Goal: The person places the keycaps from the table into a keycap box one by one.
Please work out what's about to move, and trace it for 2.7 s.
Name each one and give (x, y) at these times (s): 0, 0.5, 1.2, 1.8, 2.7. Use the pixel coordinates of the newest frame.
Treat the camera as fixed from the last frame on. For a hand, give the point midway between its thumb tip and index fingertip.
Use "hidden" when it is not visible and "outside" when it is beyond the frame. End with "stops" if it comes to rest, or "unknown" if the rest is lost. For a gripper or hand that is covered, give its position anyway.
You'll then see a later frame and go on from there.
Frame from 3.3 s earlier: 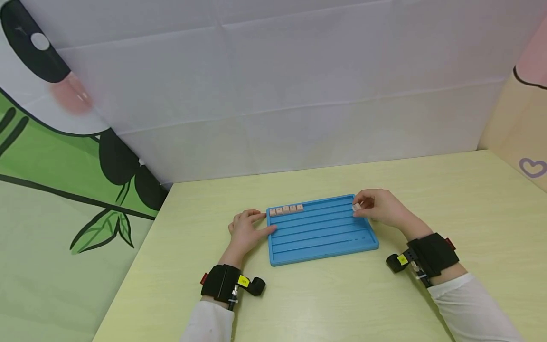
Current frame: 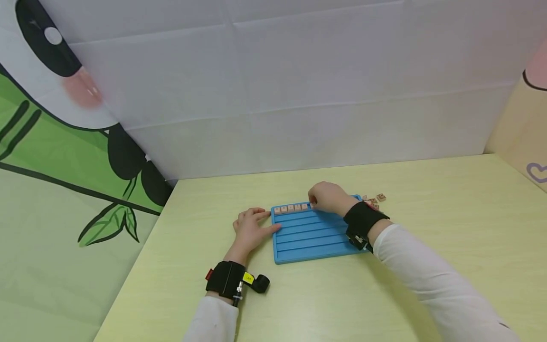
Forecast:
right hand: (304, 205) (302, 205) (302, 206) (302, 205) (327, 194)

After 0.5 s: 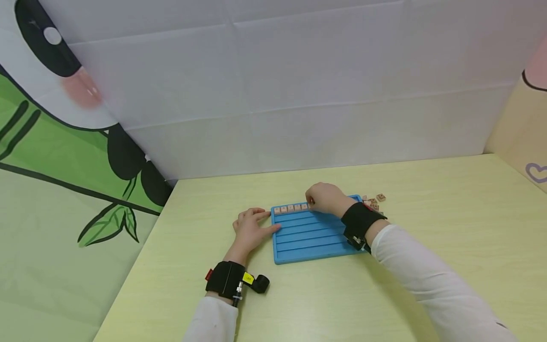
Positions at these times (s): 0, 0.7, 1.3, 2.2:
right hand: (302, 205) (302, 206) (301, 205) (327, 194)

